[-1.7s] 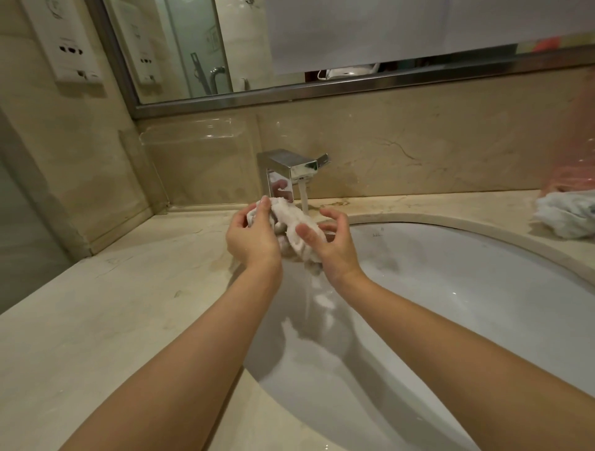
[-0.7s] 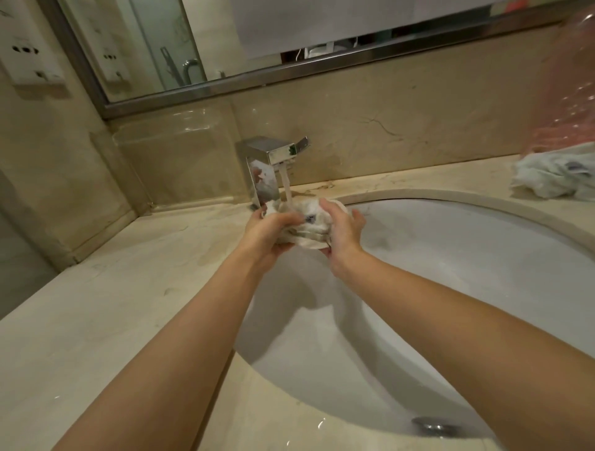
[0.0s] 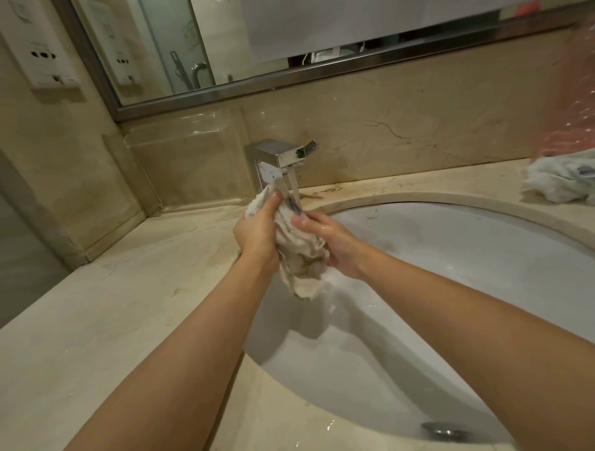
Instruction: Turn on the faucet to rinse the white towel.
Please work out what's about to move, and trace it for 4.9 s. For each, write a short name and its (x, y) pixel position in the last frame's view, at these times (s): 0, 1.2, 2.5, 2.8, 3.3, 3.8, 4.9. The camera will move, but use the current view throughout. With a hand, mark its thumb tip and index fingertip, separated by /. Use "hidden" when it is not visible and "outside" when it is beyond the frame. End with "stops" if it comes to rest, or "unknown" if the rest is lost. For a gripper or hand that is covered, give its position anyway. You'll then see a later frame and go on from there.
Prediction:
white towel: (296, 244) (320, 240) (312, 236) (307, 243) (301, 236) (306, 239) (324, 245)
left hand: (284, 196)/(277, 204) (309, 213)/(325, 236) (297, 193)/(303, 205) (289, 202)/(304, 216) (282, 203)/(277, 204) (293, 200)/(293, 207) (332, 218)/(299, 201)
right hand: (280, 218)/(286, 220) (322, 200)/(322, 209) (325, 192)/(314, 213) (322, 196)/(312, 214) (284, 204)/(285, 233) (302, 220)/(296, 231) (332, 229)/(327, 233)

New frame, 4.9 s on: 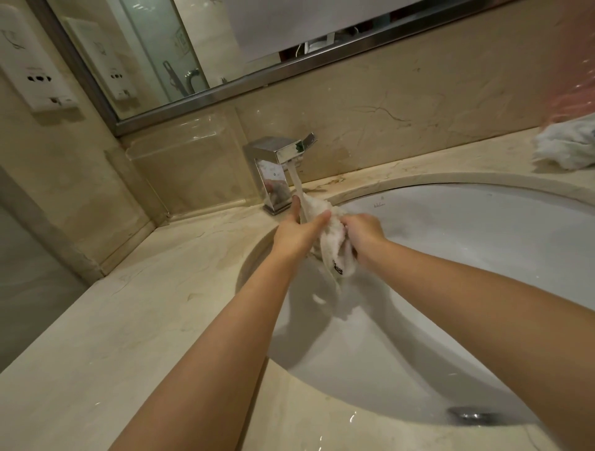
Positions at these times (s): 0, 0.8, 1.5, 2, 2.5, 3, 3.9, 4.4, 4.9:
white towel: (332, 238) (309, 248) (334, 242) (316, 230) (309, 234) (304, 246) (325, 240) (313, 229) (305, 233)
left hand: (338, 209)/(303, 197) (267, 188)/(286, 194) (331, 223)/(330, 245) (276, 200)/(289, 209) (261, 202)/(279, 205) (256, 204)/(279, 214) (304, 201)/(320, 206) (287, 193)/(299, 198) (284, 187)/(278, 200)
right hand: (339, 221)/(334, 226) (298, 228)/(311, 220) (333, 205)/(346, 198) (328, 203)/(336, 193) (329, 198)/(342, 204) (279, 217)/(292, 231) (307, 197)/(311, 212) (304, 188)/(321, 196) (309, 207)/(303, 219)

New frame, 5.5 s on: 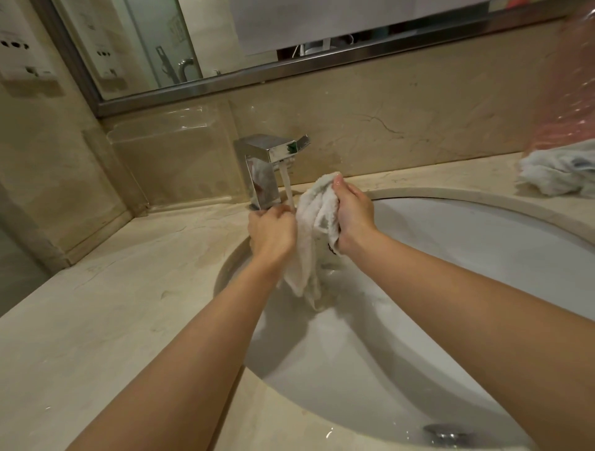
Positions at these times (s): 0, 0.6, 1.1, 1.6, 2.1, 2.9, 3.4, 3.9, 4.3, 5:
white towel: (311, 231) (317, 241) (308, 224) (301, 224) (298, 225) (316, 222) (310, 232) (306, 211) (313, 218) (308, 238)
left hand: (290, 212)/(301, 211) (312, 197)/(304, 218) (294, 185)/(274, 177) (291, 204)/(298, 208) (294, 213)/(313, 223) (310, 183)/(304, 196) (282, 204)/(300, 218) (295, 195)/(319, 220) (297, 202)/(291, 193) (285, 209)/(304, 235)
right hand: (330, 179)/(321, 187) (331, 171)/(343, 190) (319, 192)/(291, 220) (302, 198)/(301, 213) (300, 200)/(297, 214) (300, 190)/(288, 219) (306, 192)/(310, 217) (297, 191)/(304, 193) (302, 179)/(291, 216) (298, 193)/(310, 220)

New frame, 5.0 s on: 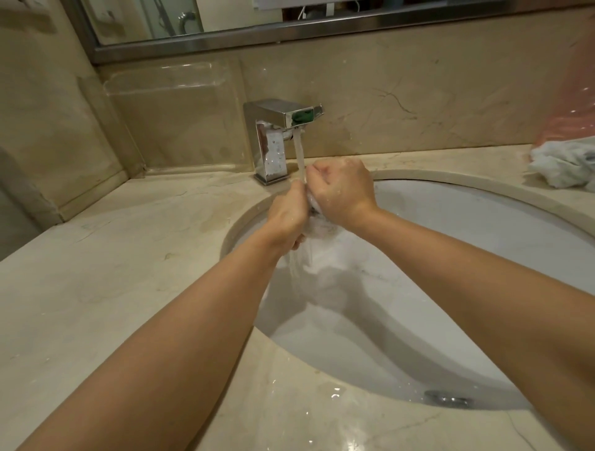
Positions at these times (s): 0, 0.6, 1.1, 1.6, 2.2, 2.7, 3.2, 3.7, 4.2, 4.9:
white towel: (316, 210) (299, 194) (278, 184) (320, 187) (323, 208) (322, 226) (339, 204) (331, 215) (340, 228) (330, 216)
left hand: (294, 179)/(311, 207) (292, 164)/(312, 178) (236, 170)/(271, 168) (292, 147)/(298, 161) (326, 183)/(342, 188) (322, 203)/(338, 210) (314, 179)/(317, 189) (313, 193)/(337, 217) (340, 233)/(358, 239) (321, 190)/(341, 217)
right hand: (310, 163)/(321, 192) (310, 153)/(305, 162) (322, 134)/(318, 113) (325, 154)/(298, 184) (321, 167)/(328, 183) (320, 188)/(326, 191) (333, 175)/(335, 211) (345, 178)/(347, 203) (339, 185)/(344, 206) (338, 182)/(336, 185)

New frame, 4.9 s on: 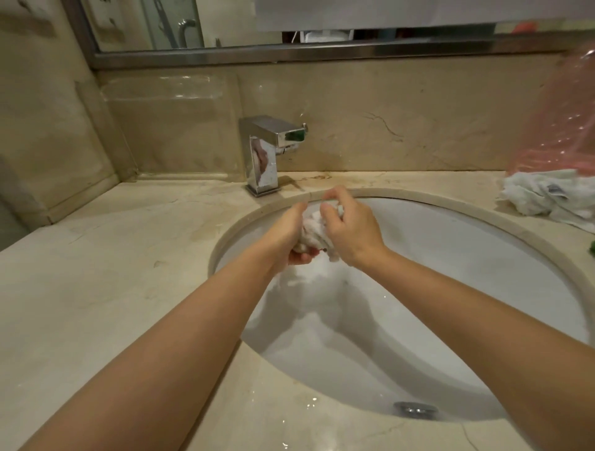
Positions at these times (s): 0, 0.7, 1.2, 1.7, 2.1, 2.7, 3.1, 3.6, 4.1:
white towel: (316, 230) (197, 190) (191, 203) stops
white towel: (550, 196) (550, 196) (550, 196) (579, 194) (584, 194) (343, 201) (277, 184) (275, 188) (310, 195)
left hand: (308, 205)/(326, 232) (175, 195)/(159, 186) (323, 208)/(331, 196) (365, 288)/(373, 291) (360, 289)/(370, 292) (364, 199)/(336, 179) (312, 177)/(284, 183) (274, 162)/(275, 188) (271, 168)/(301, 191)
right hand: (324, 199)/(322, 200) (213, 193)/(220, 192) (362, 221)/(347, 215) (507, 213)/(504, 199) (495, 199)/(511, 194) (346, 183)/(337, 186) (303, 172)/(295, 135) (294, 180)/(282, 182) (288, 188)/(303, 191)

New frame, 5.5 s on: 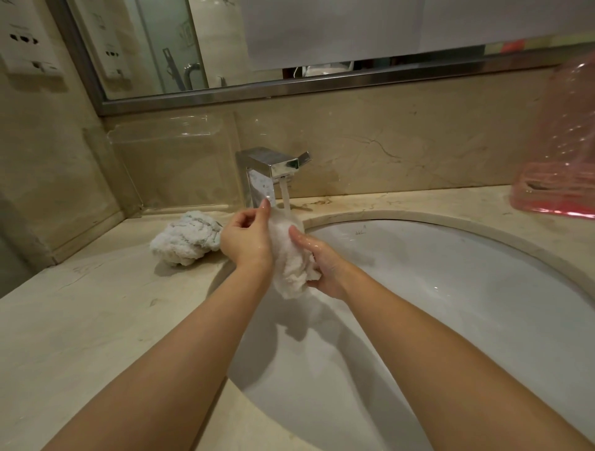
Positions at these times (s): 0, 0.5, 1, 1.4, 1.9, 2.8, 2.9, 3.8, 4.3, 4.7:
white towel: (290, 254) (292, 248) (299, 243) (296, 259) (293, 266) (309, 247) (308, 245) (304, 260) (302, 265) (313, 265)
left hand: (266, 199)/(268, 212) (288, 196)/(281, 207) (301, 223)/(290, 222) (273, 208)/(278, 217) (264, 195)/(292, 216) (326, 223)/(319, 247) (320, 220)/(315, 242) (313, 221)/(282, 229) (294, 221)/(285, 228) (320, 223)/(306, 242)
right hand: (284, 228)/(276, 245) (301, 232)/(284, 243) (315, 229)/(291, 241) (300, 225)/(286, 251) (297, 222)/(270, 251) (310, 213)/(296, 244) (312, 210)/(303, 242) (335, 224)/(302, 233) (335, 218)/(309, 235) (337, 220)/(309, 233)

